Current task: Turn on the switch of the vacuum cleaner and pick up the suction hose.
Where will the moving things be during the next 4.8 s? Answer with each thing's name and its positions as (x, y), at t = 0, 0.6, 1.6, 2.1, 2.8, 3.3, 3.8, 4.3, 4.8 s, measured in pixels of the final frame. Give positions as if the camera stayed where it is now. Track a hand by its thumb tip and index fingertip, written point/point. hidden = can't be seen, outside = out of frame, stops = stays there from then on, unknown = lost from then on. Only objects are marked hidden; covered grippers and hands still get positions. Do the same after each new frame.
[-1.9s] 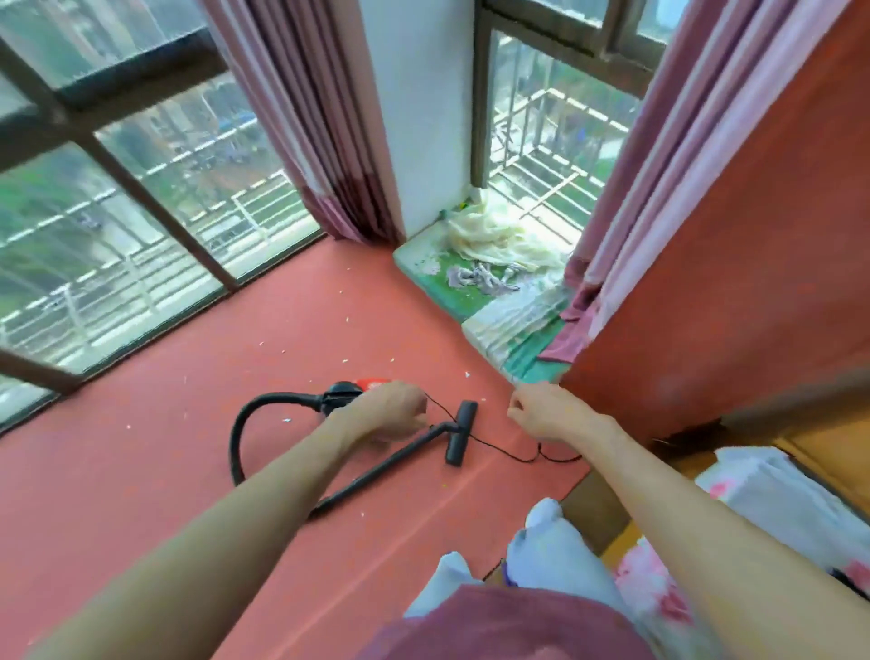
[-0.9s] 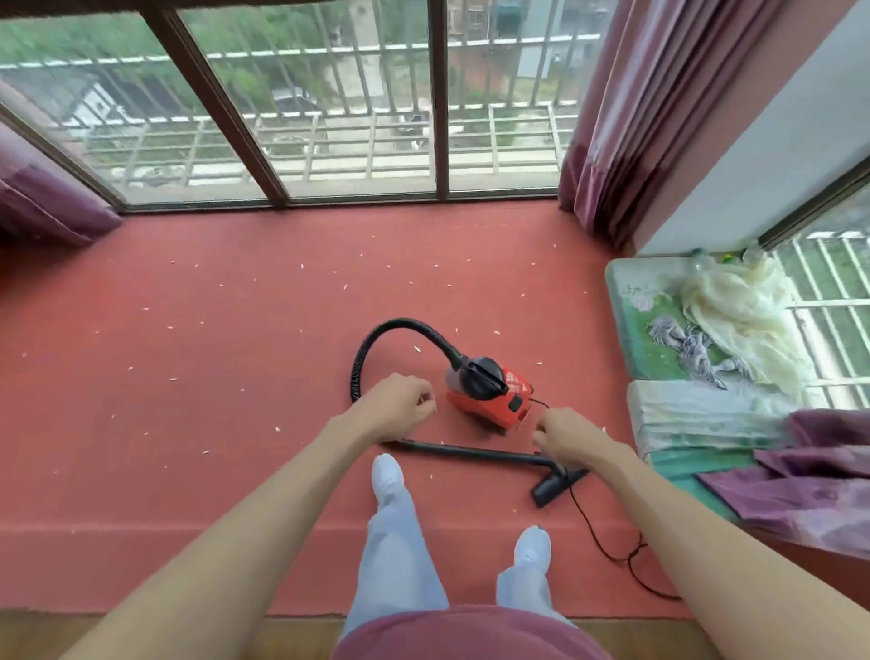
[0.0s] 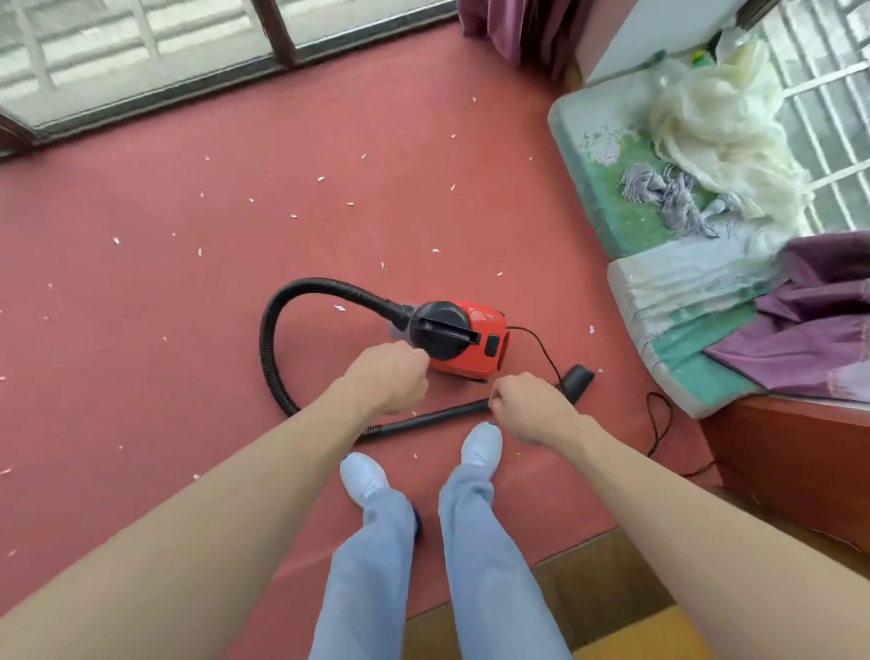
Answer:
black vacuum hose with wand and floor nozzle: (374, 431) (374, 431) (374, 431) (372, 435) (375, 443) (422, 478) (385, 559) (379, 595) (416, 506)
left hand: (412, 367)/(407, 377) (459, 350)/(460, 324) (381, 419)/(385, 415) (354, 445)/(360, 430) (350, 448)/(347, 438) (390, 492)/(384, 480) (294, 579)/(320, 564) outside/(273, 647) (219, 575)/(250, 558)
right hand: (502, 397)/(501, 403) (475, 367)/(485, 341) (474, 438)/(467, 438) (400, 436)/(397, 437) (414, 450)/(411, 450) (429, 443)/(424, 454) (413, 548)/(418, 559) (433, 638)/(446, 637) (468, 575)/(475, 573)

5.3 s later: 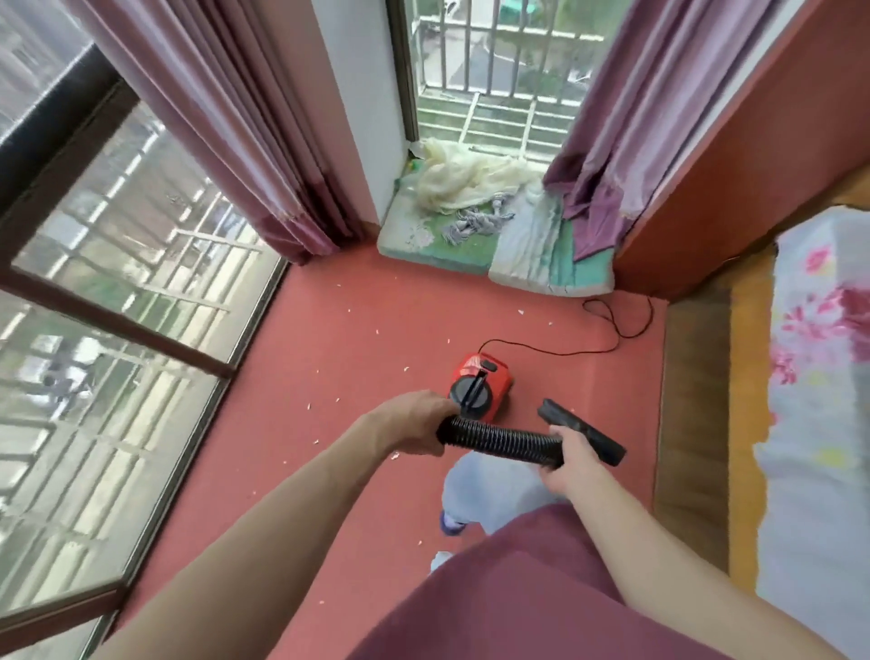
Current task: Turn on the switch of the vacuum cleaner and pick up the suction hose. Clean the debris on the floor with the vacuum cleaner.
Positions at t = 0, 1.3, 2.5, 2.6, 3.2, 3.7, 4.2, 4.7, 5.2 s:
black vacuum hose with wand and floor nozzle: (503, 441) (498, 380) (485, 355) (487, 355) (478, 360) (461, 406) (443, 433) (405, 413) (394, 417)
left hand: (437, 443)/(444, 433) (488, 362)/(480, 342) (476, 337)/(473, 325) (476, 340)/(480, 330) (467, 346)/(474, 338) (459, 388)/(465, 378) (430, 419)/(436, 407) (384, 396)/(389, 382) (378, 399)/(388, 390)
right hand: (541, 429)/(550, 431) (524, 397)/(518, 403) (510, 359)/(499, 359) (518, 358)/(506, 358) (511, 368)/(499, 371) (491, 429)/(479, 429) (478, 450)/(465, 445) (447, 433)/(438, 431) (432, 443)/(428, 437)

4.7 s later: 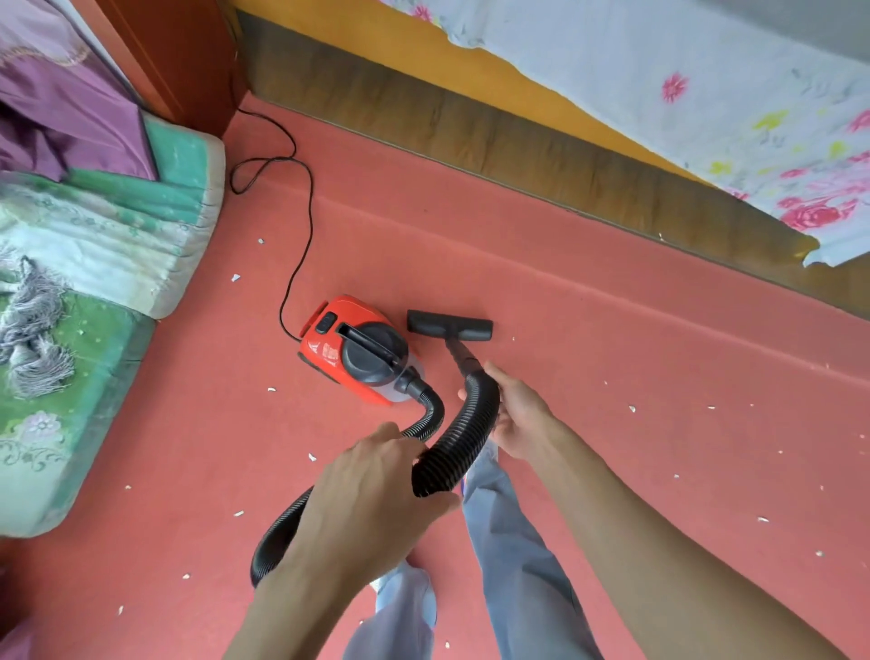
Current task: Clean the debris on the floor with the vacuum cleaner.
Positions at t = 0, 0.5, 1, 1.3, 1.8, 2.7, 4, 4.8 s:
black vacuum hose with wand and floor nozzle: (462, 438) (462, 463) (509, 466) (514, 431) (574, 494) (570, 556) (541, 577) (553, 565)
left hand: (460, 484)/(422, 475) (453, 498)/(422, 478) (508, 502)/(472, 475) (515, 467)/(482, 454) (580, 551)/(542, 525) (574, 633)/(544, 560) (543, 646)/(527, 600) (566, 615)/(543, 576)
right hand: (480, 366)/(467, 385) (487, 394)/(472, 403) (533, 404)/(519, 413) (541, 372)/(533, 391) (583, 425)/(564, 437) (591, 502)/(594, 523) (567, 509)/(552, 516) (584, 516)/(566, 522)

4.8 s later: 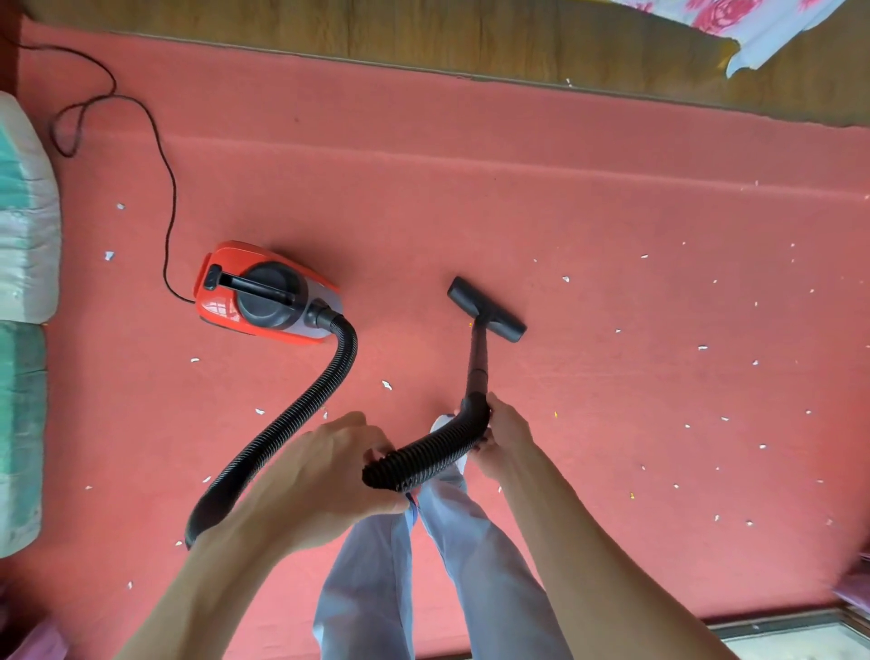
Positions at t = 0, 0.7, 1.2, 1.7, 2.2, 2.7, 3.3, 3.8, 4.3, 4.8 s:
black vacuum hose with wand and floor nozzle: (435, 450) (433, 449) (431, 463) (421, 506) (444, 446) (404, 511) (405, 509) (256, 503) (91, 567) (86, 568)
left hand: (413, 496)/(397, 468) (420, 504)/(403, 475) (411, 527)/(387, 491) (391, 579)/(376, 533) (432, 497)/(406, 482) (359, 590)/(347, 543) (325, 640)/(326, 569) (117, 579)/(135, 536) outside outside
right hand: (480, 396)/(468, 406) (467, 382)/(459, 394) (466, 402)/(462, 411) (461, 440)/(456, 453) (476, 381)/(470, 393) (449, 449)/(444, 463) (460, 434)/(460, 460) (361, 436)/(346, 455) (229, 503)/(208, 523) (233, 506)/(208, 515)

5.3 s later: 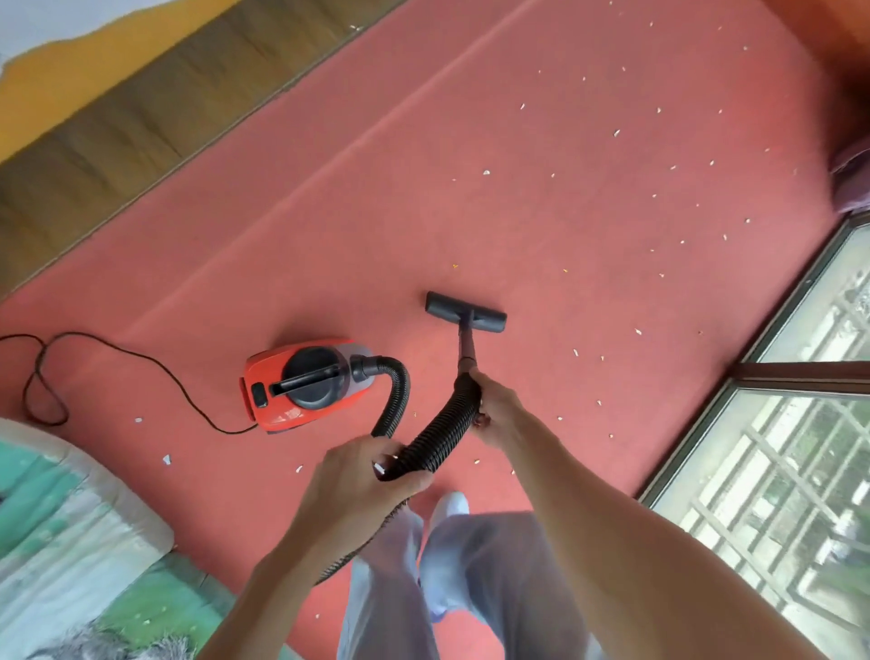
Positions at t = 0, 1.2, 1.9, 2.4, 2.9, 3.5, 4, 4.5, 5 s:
black vacuum hose with wand and floor nozzle: (439, 433) (496, 174) (526, 131) (563, 43) (621, 56) (661, 9) (661, 13) (646, 37) (566, 68)
red and gray vacuum canister: (307, 384) (305, 365) (318, 378) stops
left hand: (430, 475)/(411, 480) (523, 132)/(496, 162) (540, 66)/(521, 75) outside outside outside outside outside (572, 16)/(570, 20)
right hand: (465, 372)/(462, 390) (490, 159)/(494, 175) (532, 150)/(525, 161) (561, 55)/(552, 82) (624, 86)/(613, 98) (657, 41)/(645, 41) (663, 37)/(647, 54) (654, 58)/(640, 75) (575, 96)/(573, 105)

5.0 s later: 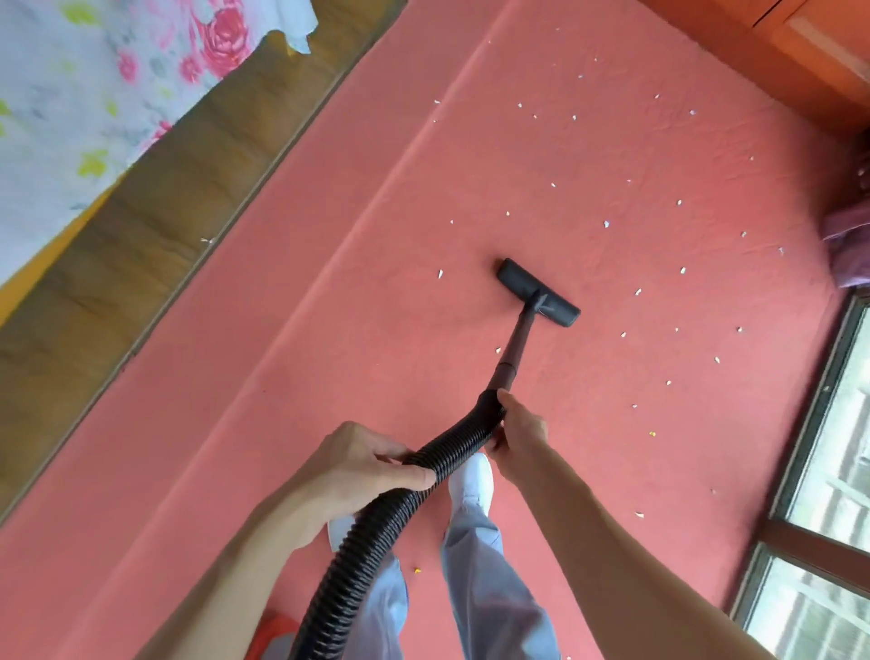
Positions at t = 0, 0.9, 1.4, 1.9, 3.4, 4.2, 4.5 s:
black vacuum hose with wand and floor nozzle: (459, 441) outside outside outside outside outside outside
left hand: (436, 480)/(435, 478) outside outside outside outside outside outside
right hand: (489, 397)/(489, 412) (488, 563)/(485, 572) (505, 647)/(497, 650) outside outside outside outside

